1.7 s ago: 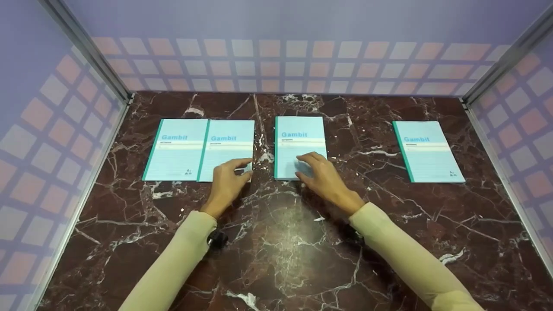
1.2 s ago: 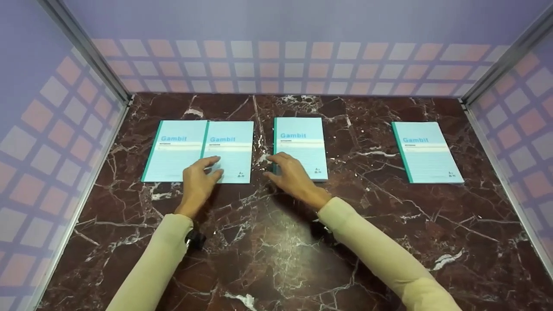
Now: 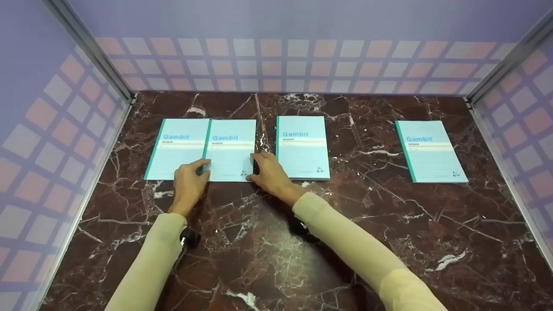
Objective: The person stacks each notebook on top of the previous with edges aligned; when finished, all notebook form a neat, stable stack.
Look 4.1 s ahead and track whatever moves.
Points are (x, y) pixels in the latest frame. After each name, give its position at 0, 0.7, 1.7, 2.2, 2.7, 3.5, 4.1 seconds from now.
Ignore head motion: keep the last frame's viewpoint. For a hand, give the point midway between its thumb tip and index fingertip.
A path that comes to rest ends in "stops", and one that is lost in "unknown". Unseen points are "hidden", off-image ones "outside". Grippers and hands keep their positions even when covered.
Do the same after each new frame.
light blue Gambit notebook: (229, 149) (232, 149) (232, 148) (233, 145) (243, 138) (275, 136) (294, 140)
left hand: (207, 161) (207, 160) (206, 156) (206, 154) (217, 154) (247, 154) (267, 156)
right hand: (247, 163) (249, 166) (252, 161) (256, 155) (267, 150) (296, 151) (314, 155)

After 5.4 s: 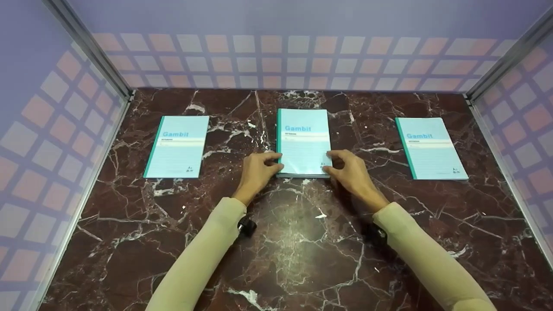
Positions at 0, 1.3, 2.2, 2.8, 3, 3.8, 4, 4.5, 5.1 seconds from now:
left hand: (280, 156) (278, 165) (278, 165) (275, 164) (269, 162) (212, 152) (197, 150) (165, 151) (147, 156)
right hand: (322, 158) (324, 165) (323, 165) (320, 160) (314, 156) (268, 151) (255, 152) (228, 150) (213, 154)

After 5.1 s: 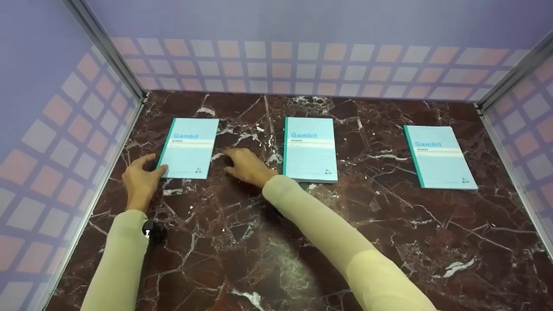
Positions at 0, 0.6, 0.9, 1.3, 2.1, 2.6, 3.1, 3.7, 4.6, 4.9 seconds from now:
light blue Gambit notebook: (188, 148) (189, 148) (189, 148) (187, 148) (198, 141) (214, 137) (242, 134) (276, 136) (311, 142) (311, 145)
left hand: (158, 156) (157, 162) (157, 164) (157, 160) (168, 149) (184, 151) (214, 156) (248, 157) (283, 158) (284, 160)
right hand: (221, 156) (206, 168) (205, 168) (208, 166) (218, 152) (236, 146) (264, 145) (298, 151) (330, 157) (330, 158)

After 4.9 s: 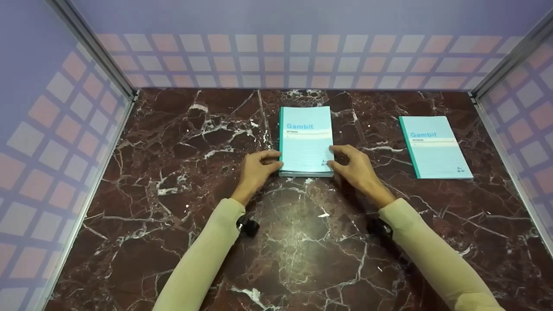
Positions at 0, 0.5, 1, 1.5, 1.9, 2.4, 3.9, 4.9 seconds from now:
left hand: (279, 155) (280, 157) (281, 163) (280, 164) (280, 163) (280, 163) (302, 146) (367, 149)
right hand: (326, 152) (326, 154) (325, 160) (327, 163) (327, 163) (327, 163) (361, 148) (435, 147)

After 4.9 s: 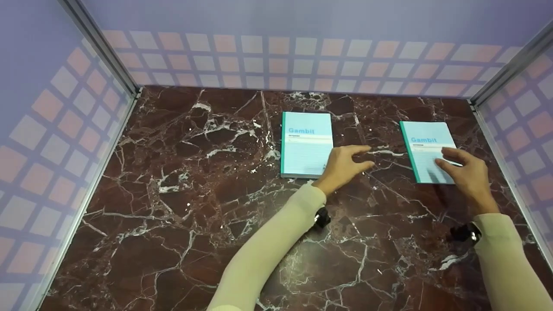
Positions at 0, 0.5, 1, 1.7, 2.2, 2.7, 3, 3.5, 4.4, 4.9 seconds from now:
light blue Gambit notebook: (435, 152) (435, 152) (435, 152) (416, 153) (414, 153) (409, 155) (410, 153) (408, 147) (385, 134) (356, 128)
left hand: (369, 152) (385, 161) (390, 166) (394, 171) (394, 165) (393, 164) (394, 161) (393, 153) (357, 148) (327, 144)
right hand: (435, 152) (455, 160) (454, 164) (435, 166) (433, 166) (430, 169) (428, 171) (422, 167) (405, 157) (376, 149)

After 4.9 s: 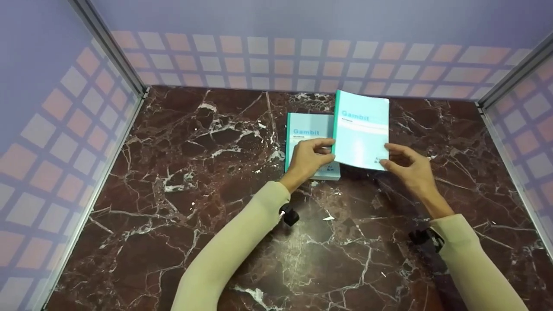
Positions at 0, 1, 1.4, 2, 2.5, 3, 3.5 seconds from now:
light blue Gambit notebook: (361, 130) (323, 134) (317, 139) (313, 142) stops
left hand: (332, 145) (295, 152) (289, 156) (286, 159) (287, 164) stops
right hand: (381, 151) (342, 150) (336, 153) (333, 159) (333, 165) stops

